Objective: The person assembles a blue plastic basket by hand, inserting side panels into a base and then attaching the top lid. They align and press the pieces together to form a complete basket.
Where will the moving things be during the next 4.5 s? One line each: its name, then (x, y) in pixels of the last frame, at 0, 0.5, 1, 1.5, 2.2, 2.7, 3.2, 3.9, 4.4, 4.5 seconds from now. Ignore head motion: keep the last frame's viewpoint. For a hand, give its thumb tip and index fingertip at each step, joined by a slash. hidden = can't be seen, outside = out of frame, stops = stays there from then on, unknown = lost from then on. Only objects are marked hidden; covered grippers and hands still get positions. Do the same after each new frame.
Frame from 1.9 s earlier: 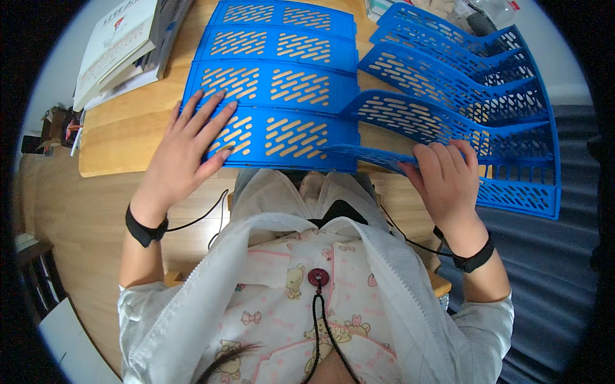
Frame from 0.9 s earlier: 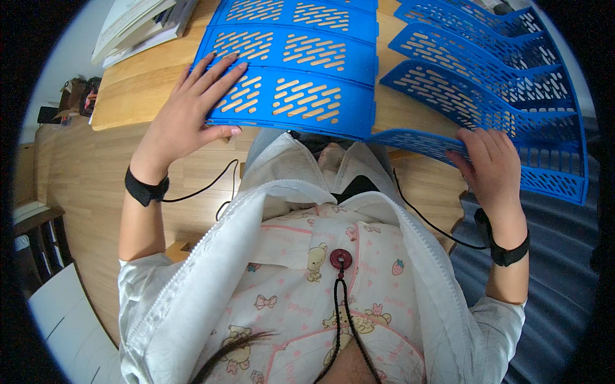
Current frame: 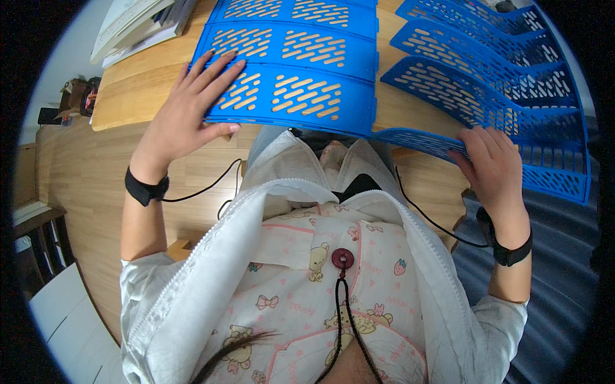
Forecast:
blue plastic rack with dividers: (496, 82) (495, 80) (496, 95) (506, 95) (514, 103) (515, 99) (519, 96) (513, 93) (501, 90) (501, 90)
flat blue slotted panel: (278, 47) (283, 48) (281, 43) (284, 21) (287, 22) (287, 28) (285, 25) (274, 36) (284, 30) (286, 29)
left hand: (238, 124)/(242, 64) (245, 124)/(249, 62) (251, 127)/(251, 62) (228, 115)/(227, 52) (206, 99)/(217, 43) (214, 96)/(224, 39) (216, 110)/(232, 42) (205, 118)/(226, 40) (207, 89)/(227, 28) (206, 83)/(228, 25)
right hand: (455, 153)/(460, 139) (450, 149)/(459, 139) (438, 144)/(445, 125) (433, 158)/(447, 106) unknown

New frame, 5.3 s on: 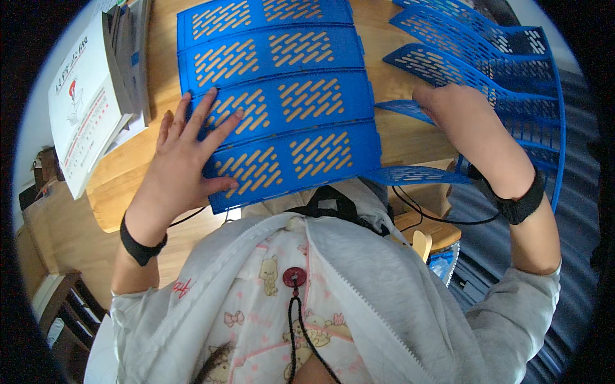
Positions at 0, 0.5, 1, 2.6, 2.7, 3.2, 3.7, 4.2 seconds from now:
blue plastic rack with dividers: (490, 96) (490, 92) (489, 91) (487, 96) (488, 96) (488, 91) (480, 93) (476, 94)
flat blue slotted panel: (267, 79) (266, 78) (265, 78) (281, 82) stops
left hand: (218, 182)/(238, 115) (211, 185)/(234, 115) (210, 184)/(234, 115) (226, 185)/(252, 114) (227, 185)/(252, 114) (219, 170)/(218, 91) (229, 167)/(225, 96) (223, 173)/(229, 96)
right hand: (431, 105)/(424, 99) (434, 117)/(426, 111) (440, 125)/(433, 119) (425, 136)/(420, 131) (424, 135)/(418, 130) (469, 66)/(459, 41) (416, 57)/(412, 51) (417, 63)/(415, 60)

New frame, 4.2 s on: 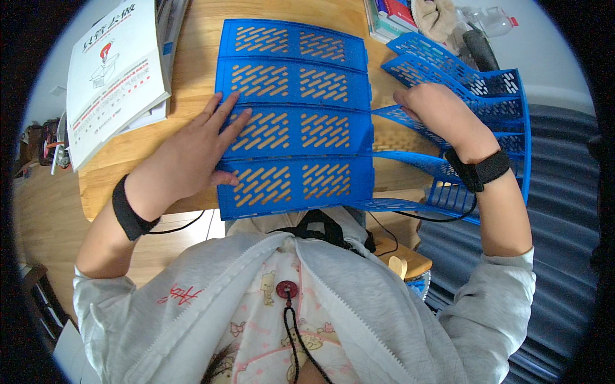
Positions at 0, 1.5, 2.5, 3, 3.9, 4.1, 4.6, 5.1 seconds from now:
left hand: (225, 181)/(245, 110) (227, 187)/(245, 118) (223, 190)/(246, 118) (267, 181)/(294, 110) unknown
right hand: (407, 103)/(405, 101) (387, 113)/(387, 111) (390, 117)/(385, 116) (384, 118)/(379, 115) (376, 115)/(375, 114) (365, 120)/(364, 115) (387, 103)/(388, 76) (388, 120)/(390, 115)

